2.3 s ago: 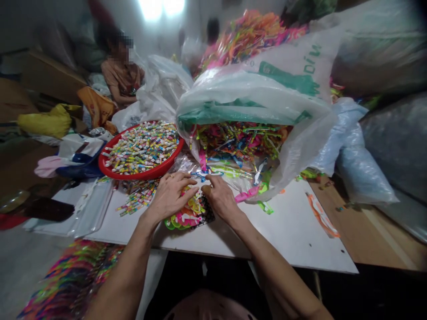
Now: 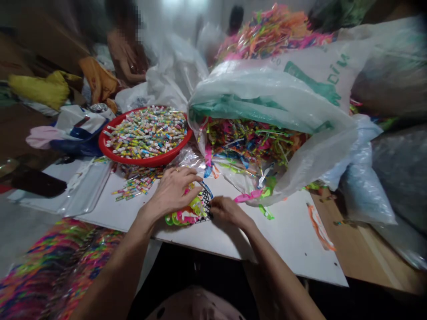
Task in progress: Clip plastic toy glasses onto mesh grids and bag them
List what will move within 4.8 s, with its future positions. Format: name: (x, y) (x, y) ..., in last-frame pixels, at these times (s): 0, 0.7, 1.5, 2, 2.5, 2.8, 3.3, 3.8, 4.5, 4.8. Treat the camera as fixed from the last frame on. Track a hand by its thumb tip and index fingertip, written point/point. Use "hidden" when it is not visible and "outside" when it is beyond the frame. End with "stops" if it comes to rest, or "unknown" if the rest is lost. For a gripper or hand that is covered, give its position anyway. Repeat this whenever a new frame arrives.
pink toy glasses: (208, 157) (208, 157) (208, 157) (208, 150) (216, 173) (212, 195) (223, 220) (227, 199) hidden hidden
left hand: (200, 184)/(202, 180) (206, 192)/(204, 182) (209, 171)/(205, 166) (203, 169)/(205, 172) stops
right hand: (207, 204)/(205, 203) (228, 193)/(221, 193) (208, 195)/(205, 195) (211, 161)/(212, 158) (220, 180)/(220, 175) (223, 205)/(221, 203) (214, 199)/(210, 198) (214, 199)/(210, 196) (217, 163)/(214, 157) (217, 168)/(215, 168)

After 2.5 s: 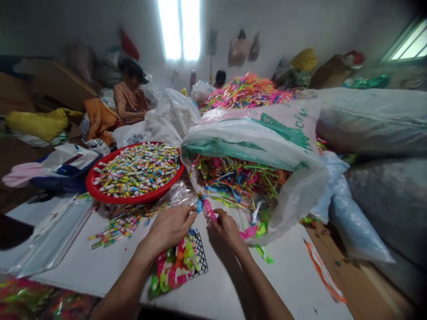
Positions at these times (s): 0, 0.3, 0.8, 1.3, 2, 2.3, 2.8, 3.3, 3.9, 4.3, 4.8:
black mesh grid with colorful toy glasses: (179, 265) (179, 261) (179, 260) (180, 265) (177, 260) (178, 258) (182, 259) (178, 260) (178, 262) (174, 257) (176, 258)
pink toy glasses: (210, 212) (207, 239) (220, 273) (222, 245) hidden hidden hidden hidden hidden hidden hidden
pink toy glasses: hidden hidden hidden hidden hidden hidden hidden (210, 224) (225, 255) (187, 239) hidden
blue toy glasses: hidden hidden hidden hidden hidden hidden hidden (224, 220) (224, 220) (224, 220) (216, 205)
left hand: (196, 211)/(196, 210) (196, 212)/(195, 210) (197, 212)/(195, 210) (196, 212)/(196, 211) (198, 210)/(197, 212) (196, 209)/(197, 212) (198, 209)/(198, 211) (198, 210)/(195, 210) (197, 211)/(195, 212) (204, 213)/(197, 206) (194, 211)/(194, 209)
right hand: (215, 219)/(214, 213) (219, 250)/(217, 246) (209, 242)/(204, 240) (209, 243)/(205, 238) (212, 199)/(208, 192) (212, 205)/(209, 204) (203, 186)/(200, 185) (223, 251)/(218, 250) (209, 249)/(206, 245) (200, 248)/(199, 242) (217, 214)/(216, 211)

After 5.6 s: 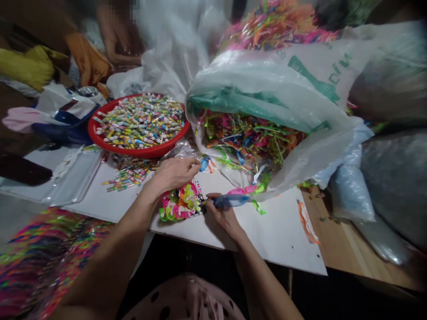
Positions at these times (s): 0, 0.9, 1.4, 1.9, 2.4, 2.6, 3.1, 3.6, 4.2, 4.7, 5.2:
blue toy glasses: (228, 202) (197, 190) (196, 188) hidden hidden hidden hidden hidden hidden hidden hidden
pink toy glasses: (243, 190) (235, 191) (218, 176) (209, 178) (225, 191) (223, 192) (224, 194) (196, 190) hidden hidden hidden
green toy glasses: (262, 184) (262, 184) (262, 184) (262, 184) (262, 184) (262, 184) (262, 184) (262, 184) (253, 184) (222, 197) (223, 250)
left hand: (201, 165)/(200, 165) (204, 165)/(198, 162) (205, 164)/(199, 163) (204, 164)/(199, 163) (204, 165)/(198, 165) (205, 165)/(199, 164) (205, 166)/(200, 163) (205, 166)/(200, 163) (213, 170)/(207, 165) stops
right hand: (211, 202)/(210, 197) (239, 190)/(238, 190) (239, 178)/(236, 176) (217, 199)/(213, 199) (214, 212)/(216, 210) (225, 211)/(226, 203) (208, 203)/(204, 204) (206, 206)/(202, 203) (263, 184)/(262, 182) (214, 215)/(215, 212) (216, 221)/(212, 221)

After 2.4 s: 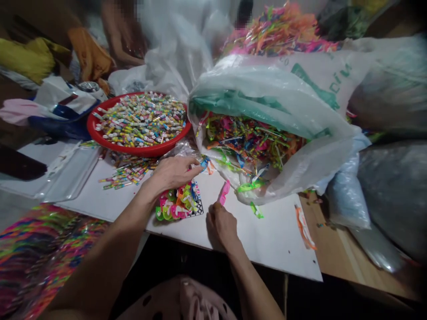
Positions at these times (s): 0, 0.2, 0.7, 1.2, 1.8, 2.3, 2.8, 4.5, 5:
black mesh grid with colorful toy glasses: (179, 202) (178, 202) (177, 203) (177, 203) (187, 206) (184, 207) (185, 208) hidden hidden
pink toy glasses: (223, 193) (222, 194) (224, 196) (195, 192) hidden hidden hidden hidden hidden
green toy glasses: (249, 187) (249, 187) (249, 187) (249, 187) (251, 187) (221, 200) (220, 253) hidden hidden
left hand: (204, 166)/(197, 166) (205, 166)/(198, 165) (205, 167)/(199, 165) (205, 168)/(200, 164) (213, 172)/(207, 167) (213, 173)/(207, 168) (211, 173)/(206, 167) (149, 175)/(149, 168) (110, 175)/(112, 176)
right hand: (212, 214)/(214, 211) (223, 213)/(224, 206) (206, 205)/(202, 206) (204, 208)/(199, 205) (261, 187)/(261, 185) (212, 217)/(212, 214) (213, 223)/(210, 223) unknown

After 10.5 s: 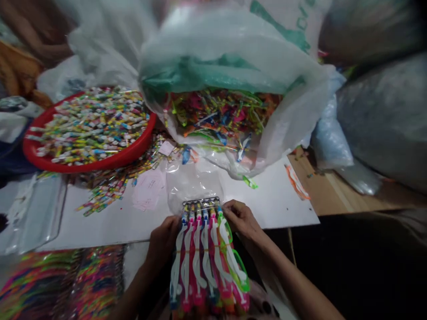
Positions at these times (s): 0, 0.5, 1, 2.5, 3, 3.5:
black mesh grid with colorful toy glasses: (206, 258) (193, 260) (188, 258) (172, 217) (182, 211) (165, 217)
green toy glasses: (233, 253) (220, 255) (217, 253) hidden hidden hidden
clear plastic bag: (193, 187) (200, 192) (202, 186) (162, 233) (150, 218) (144, 224)
pale pink paper label: (149, 189) (149, 189) (149, 189) hidden hidden (234, 93)
right hand: (223, 211)/(222, 213) (223, 228)/(218, 224) (225, 235)/(220, 229) (239, 180)/(240, 182) (164, 152)/(165, 149) (188, 64)/(180, 59)

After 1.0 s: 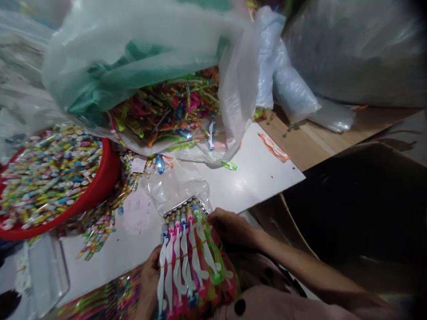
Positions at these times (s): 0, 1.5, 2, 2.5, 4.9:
black mesh grid with colorful toy glasses: (192, 260) (79, 288) (107, 255) (87, 278) outside
clear plastic bag: (178, 192) (80, 291) (94, 265) (83, 277) outside
pale pink paper label: (138, 212) hidden hidden (22, 133) hidden
right hand: (214, 228)/(208, 225) (146, 201)/(163, 195) (134, 172)/(135, 169) unknown

